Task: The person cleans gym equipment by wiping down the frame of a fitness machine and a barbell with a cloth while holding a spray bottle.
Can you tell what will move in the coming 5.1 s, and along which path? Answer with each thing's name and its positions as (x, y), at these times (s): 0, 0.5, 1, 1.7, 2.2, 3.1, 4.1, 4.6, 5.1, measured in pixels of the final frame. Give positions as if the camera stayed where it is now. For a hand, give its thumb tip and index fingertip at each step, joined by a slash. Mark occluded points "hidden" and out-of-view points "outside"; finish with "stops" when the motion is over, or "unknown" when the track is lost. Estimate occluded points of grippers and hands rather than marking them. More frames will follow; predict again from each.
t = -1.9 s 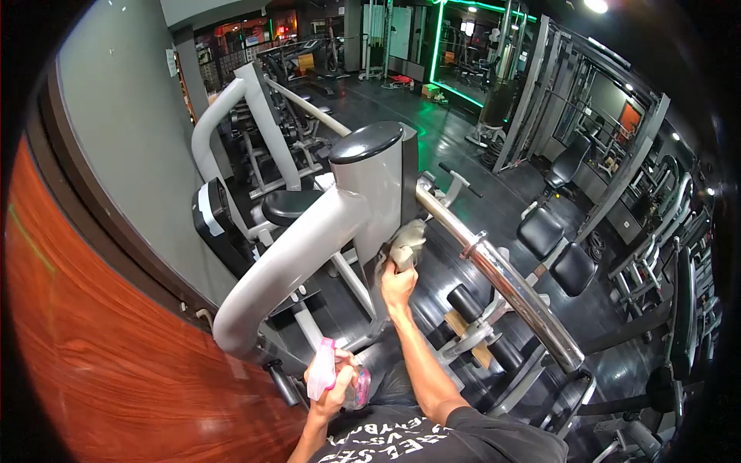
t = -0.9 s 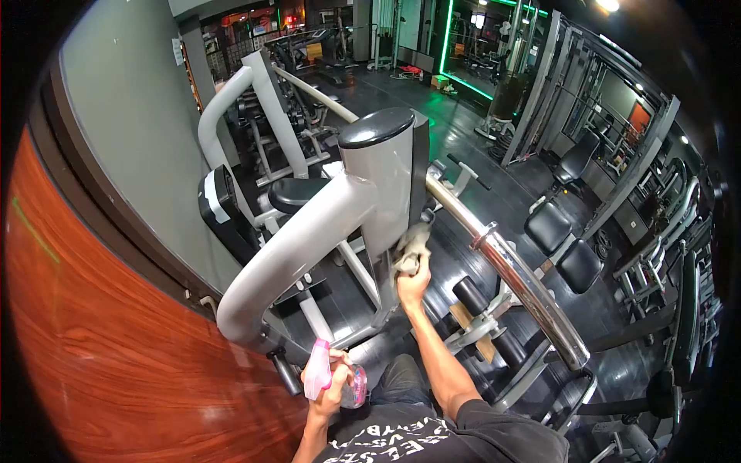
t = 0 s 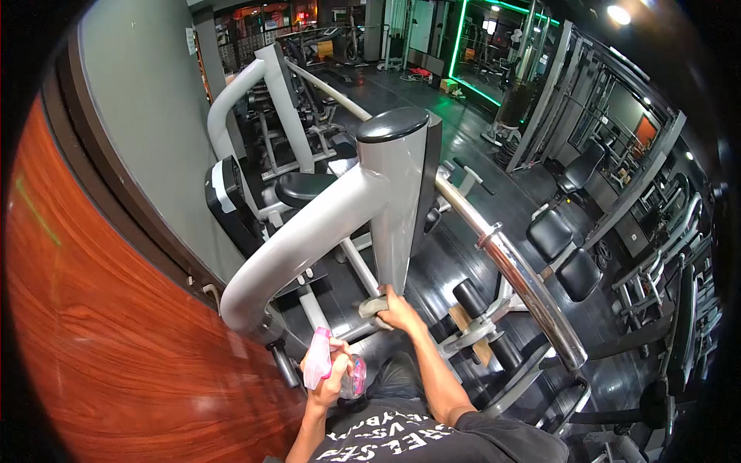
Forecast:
beige cleaning cloth: (375, 309) (408, 241) (405, 199) (400, 273) (441, 162) (413, 261) (438, 185) (416, 236) (425, 221)
pink spray bottle: (332, 366) (320, 369) (315, 368) (325, 349) (350, 336) (338, 345) (333, 337) (337, 335) (345, 342)
left hand: (344, 354)/(339, 341) (332, 355)/(327, 344) (327, 353)/(322, 341) (336, 336)/(331, 325) (366, 329)/(361, 313) (352, 334)/(347, 322) (348, 326)/(344, 316) (350, 323)/(346, 313) (359, 332)/(353, 318)
right hand: (379, 306)/(382, 284) (428, 238)/(415, 214) (393, 215)/(416, 181) (393, 278)/(401, 266) (416, 181)/(438, 158) (414, 261)/(418, 247) (427, 191)/(449, 170) (413, 245)/(424, 221) (417, 228)/(429, 206)

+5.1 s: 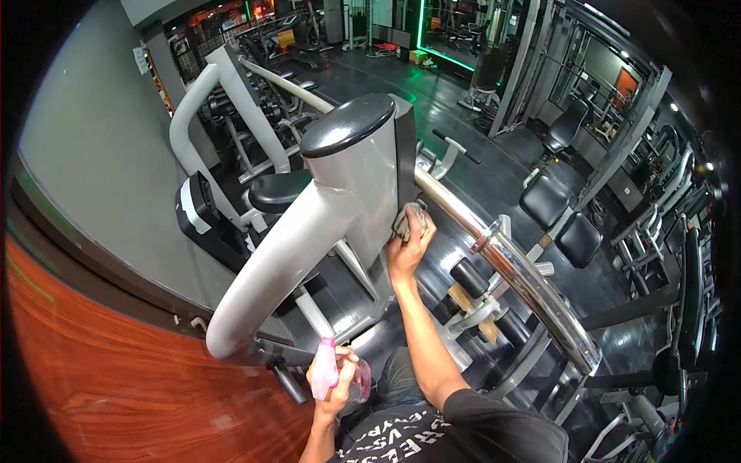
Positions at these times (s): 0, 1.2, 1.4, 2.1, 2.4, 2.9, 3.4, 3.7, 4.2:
beige cleaning cloth: (409, 220) (399, 247) (400, 264) (375, 279) (373, 258) (378, 284) (365, 278) (393, 317) (428, 348)
pink spray bottle: (337, 374) (333, 382) (335, 382) (335, 381) (335, 383) (330, 394) (337, 409) (345, 416) (378, 427)
left hand: (350, 362)/(342, 346) (345, 369)/(339, 357) (348, 368)/(341, 356) (349, 368)/(342, 356) (349, 370)/(342, 359) (342, 380)/(333, 366) (349, 395)/(341, 383) (359, 402)/(354, 393) (395, 413)/(386, 405)
right hand: (401, 228)/(410, 203) (398, 252)/(404, 232) (398, 262)/(402, 247) (375, 290)/(367, 271) (370, 271)/(370, 250) (373, 289)/(377, 270) (365, 286)/(354, 276) (401, 304)/(395, 295) (445, 331)/(426, 329)

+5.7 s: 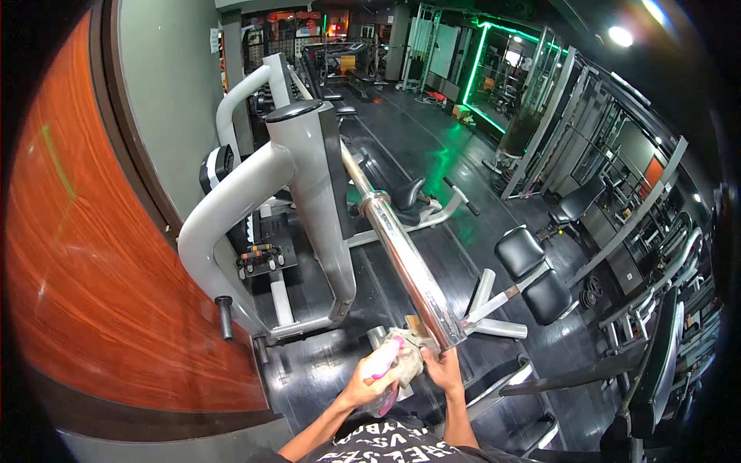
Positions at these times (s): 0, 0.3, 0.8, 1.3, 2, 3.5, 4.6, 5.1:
beige cleaning cloth: (406, 353) (407, 336) (443, 277) (439, 256) (430, 235) (408, 224) (440, 218) (449, 228)
pink spray bottle: (381, 370) (372, 366) (353, 365) (390, 348) (436, 369) (430, 382) (495, 343) (494, 357)
left hand: (398, 367)/(399, 338) (392, 367)/(395, 338) (379, 361)/(379, 330) (416, 334)/(402, 308) (469, 345)/(411, 331) (453, 358)/(401, 353) (500, 322)/(493, 331) (500, 335)/(483, 334)
right hand: (416, 345)/(423, 326) (417, 339)/(423, 320) (456, 300)/(434, 289) (449, 245)/(429, 231) (442, 217)/(419, 216) (415, 201)/(387, 206) (451, 198)/(426, 197) (462, 208)/(435, 205)

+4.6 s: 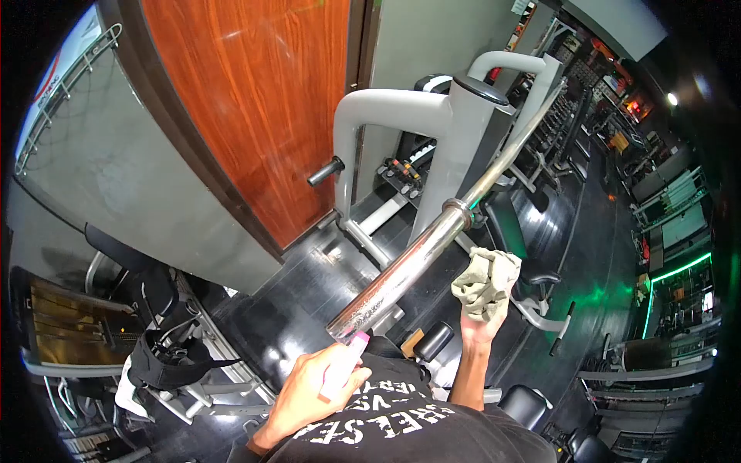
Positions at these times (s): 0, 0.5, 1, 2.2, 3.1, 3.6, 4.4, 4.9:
beige cleaning cloth: (486, 284) (474, 294) (416, 274) (377, 307) (356, 325) (438, 239) (432, 240) (362, 321)
pink spray bottle: (343, 369) (321, 365) (290, 341) (293, 319) (299, 331) (313, 338) stops
left hand: (367, 371)/(357, 366) (348, 369)/(344, 350) (312, 336)/(307, 320) (314, 313)/(308, 297) (321, 328)/(323, 315) (327, 326)/(324, 315) (337, 328)/(330, 314) (319, 331)/(328, 316)
right hand: (512, 283)/(500, 258) (500, 296)/(492, 268) (415, 282)/(401, 279) (384, 319)/(365, 318) (369, 331)/(347, 332) (437, 255)/(441, 228) (423, 244)/(454, 214) (366, 338)/(358, 317)

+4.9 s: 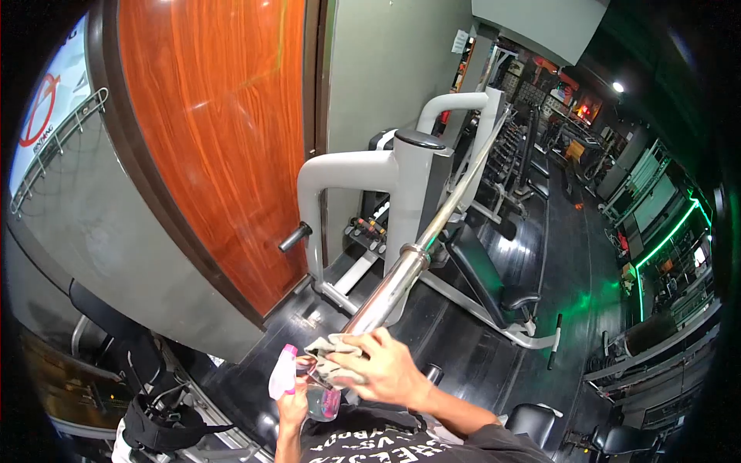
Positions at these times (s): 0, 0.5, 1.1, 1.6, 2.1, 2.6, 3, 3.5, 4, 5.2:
beige cleaning cloth: (337, 359) (334, 362) (351, 344) (417, 282) (410, 269) (412, 268) (395, 277) (418, 257) (409, 260) (341, 351)
pink spray bottle: (296, 381) (297, 384) (301, 384) (303, 380) (295, 382) (276, 377) (283, 384) (294, 383) stops
left hand: (300, 373)/(307, 362) (300, 378)/(303, 362) (310, 383)/(308, 359) (326, 375)/(310, 354) (327, 381)/(305, 361) (294, 373)/(286, 360) (306, 385)/(298, 367) stops
right hand: (343, 375)/(332, 356) (350, 368)/(337, 361) (363, 348)/(354, 341) (417, 278)/(423, 266) (404, 279)/(414, 261) (414, 278)/(413, 270) (391, 288)/(392, 273) (418, 264)/(417, 254) (413, 270)/(411, 261) (353, 361)/(344, 349)

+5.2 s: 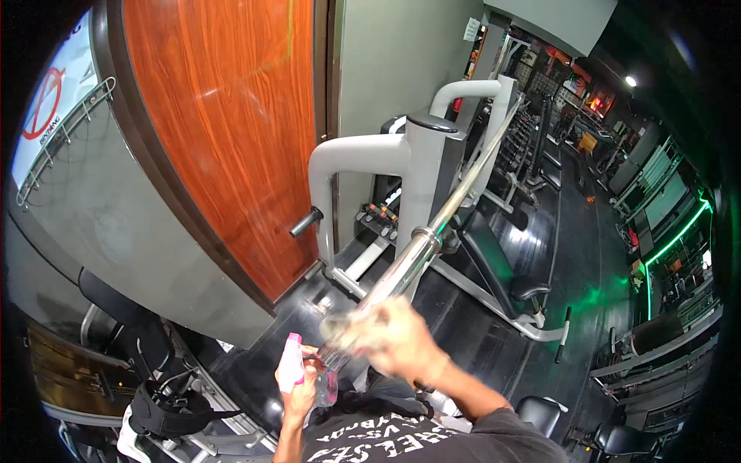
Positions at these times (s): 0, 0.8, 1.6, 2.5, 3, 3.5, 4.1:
beige cleaning cloth: (351, 333) (387, 289) (409, 280) (430, 245) (374, 292) (342, 335) (344, 346)
pink spray bottle: (302, 370) (306, 373) (308, 367) (313, 373) (285, 369) (292, 365) (299, 371)
left hand: (313, 364)/(310, 346) (313, 365)/(312, 352) (321, 356)/(317, 345) (338, 365)/(320, 345) (310, 361)/(297, 348) (314, 358)/(301, 344) (316, 361)/(307, 350)
right hand: (362, 344)/(353, 332) (379, 302)/(375, 294) (409, 282)/(408, 275) (420, 253)/(430, 235) (372, 309)/(372, 293) (362, 333)/(351, 321) (360, 354)/(344, 345)

